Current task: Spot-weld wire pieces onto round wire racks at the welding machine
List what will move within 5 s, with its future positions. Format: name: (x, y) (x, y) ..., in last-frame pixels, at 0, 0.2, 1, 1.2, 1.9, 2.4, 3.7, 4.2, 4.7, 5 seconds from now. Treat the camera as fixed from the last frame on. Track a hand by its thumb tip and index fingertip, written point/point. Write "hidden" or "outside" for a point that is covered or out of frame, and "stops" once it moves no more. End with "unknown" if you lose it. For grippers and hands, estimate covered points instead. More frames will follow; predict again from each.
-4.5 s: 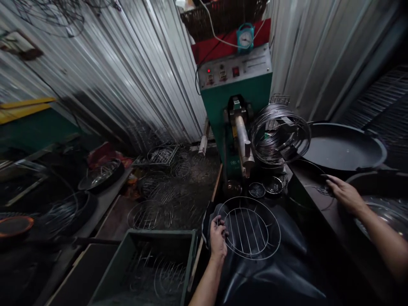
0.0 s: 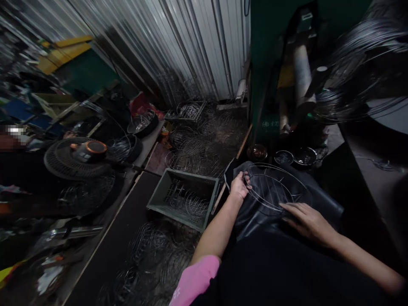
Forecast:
round wire rack: (273, 189) (272, 186) (279, 181) (280, 181) (285, 185) (293, 171) (295, 139) stops
single wire ring: (275, 186) (273, 183) (278, 175) (280, 174) (288, 178) (295, 165) hidden hidden hidden hidden
left hand: (242, 171)/(247, 174) (242, 168)/(247, 169) (268, 186)/(266, 167) (270, 187)/(266, 167) (274, 192)/(269, 189) (283, 177)/(278, 175) (286, 145)/(283, 139) stops
right hand: (287, 218)/(280, 206) (291, 198)/(284, 189) unknown

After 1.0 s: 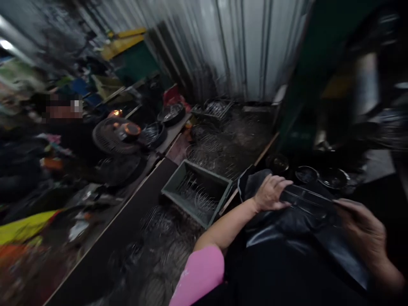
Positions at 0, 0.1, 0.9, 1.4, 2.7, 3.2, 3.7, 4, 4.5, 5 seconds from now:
round wire rack: (308, 205) (309, 205) (316, 211) (331, 199) (337, 161) (337, 164) (338, 161) (337, 161) (331, 166) (346, 170)
single wire ring: (308, 198) (310, 197) (320, 204) (334, 193) hidden hidden hidden hidden hidden hidden
left hand: (293, 206)/(295, 186) (295, 208)/(294, 185) (299, 215)/(294, 211) (315, 202)/(310, 199) (323, 166)/(321, 159) (322, 166)/(320, 160) (320, 164)/(320, 157) (320, 164)/(320, 157) (357, 186)/(361, 175) (349, 182)/(354, 184)

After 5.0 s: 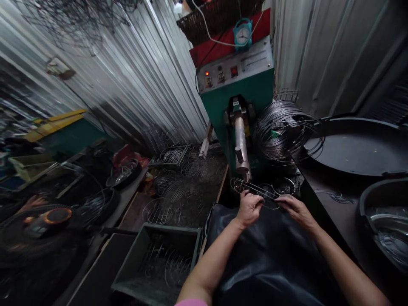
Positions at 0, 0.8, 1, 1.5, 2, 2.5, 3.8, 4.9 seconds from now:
round wire rack: (256, 194) (254, 194) (253, 194) (246, 193) (247, 193) (253, 191) (250, 193) (257, 208)
left hand: (261, 203)/(264, 204) (245, 193)/(247, 192) (239, 193)/(239, 192) (229, 191)/(228, 190) (229, 189)/(228, 187) (266, 208)/(264, 197) (244, 194)/(241, 193) (259, 216)/(255, 203)
right hand: (278, 203)/(274, 201) (271, 194)/(270, 194) (272, 197)/(272, 199) (256, 187)/(258, 190) (262, 188)/(262, 186) (276, 199)/(275, 199) (273, 204)/(271, 204) (282, 223)/(283, 222)

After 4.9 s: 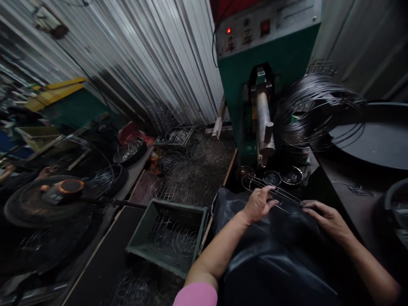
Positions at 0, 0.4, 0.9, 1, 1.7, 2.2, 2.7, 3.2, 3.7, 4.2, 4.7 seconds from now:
round wire rack: (275, 195) (270, 191) (269, 188) (267, 186) (269, 176) (267, 179) (264, 176) (268, 177) (273, 177) (266, 176) (270, 177)
left hand: (277, 202)/(274, 189) (265, 192)/(257, 180) (263, 187)/(255, 175) (261, 184)/(253, 171) (265, 176)/(259, 161) (255, 174)/(254, 174) (244, 171)/(242, 171) (260, 184)/(257, 177) (278, 186)/(278, 187) (264, 175)/(264, 177) (264, 177)/(263, 176)
right hand: (303, 211)/(302, 211) (296, 203)/(291, 200) (292, 195)/(288, 193) (291, 192)/(286, 190) (292, 182)/(288, 180) (288, 183)/(284, 181) (276, 172)/(276, 175) (291, 182)/(289, 176) (296, 187)/(289, 186) (276, 172)/(273, 172) (295, 179)/(291, 180)

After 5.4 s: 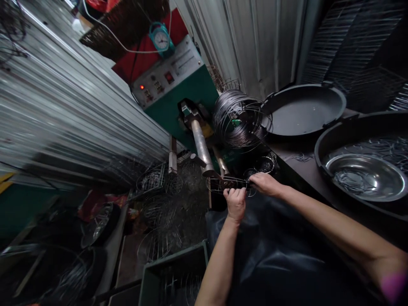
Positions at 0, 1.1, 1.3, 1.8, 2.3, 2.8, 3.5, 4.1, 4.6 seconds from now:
round wire rack: (231, 185) (237, 199) (236, 200) (237, 200) (227, 193) (223, 185) (227, 186) stops
left hand: (245, 192)/(246, 189) (228, 200)/(227, 196) (226, 204)/(225, 200) (226, 204)/(225, 202) (228, 200)/(228, 200) (226, 190)/(226, 190) (220, 189)/(219, 189) (211, 188)/(210, 189) (247, 194)/(244, 187)
right hand: (251, 184)/(250, 183) (241, 194)/(238, 193) (239, 200)/(235, 199) (239, 199)/(234, 201) (241, 193)/(240, 195) (236, 184)/(237, 184) (239, 183)/(240, 181) (226, 180)/(230, 180) (231, 180)/(232, 180)

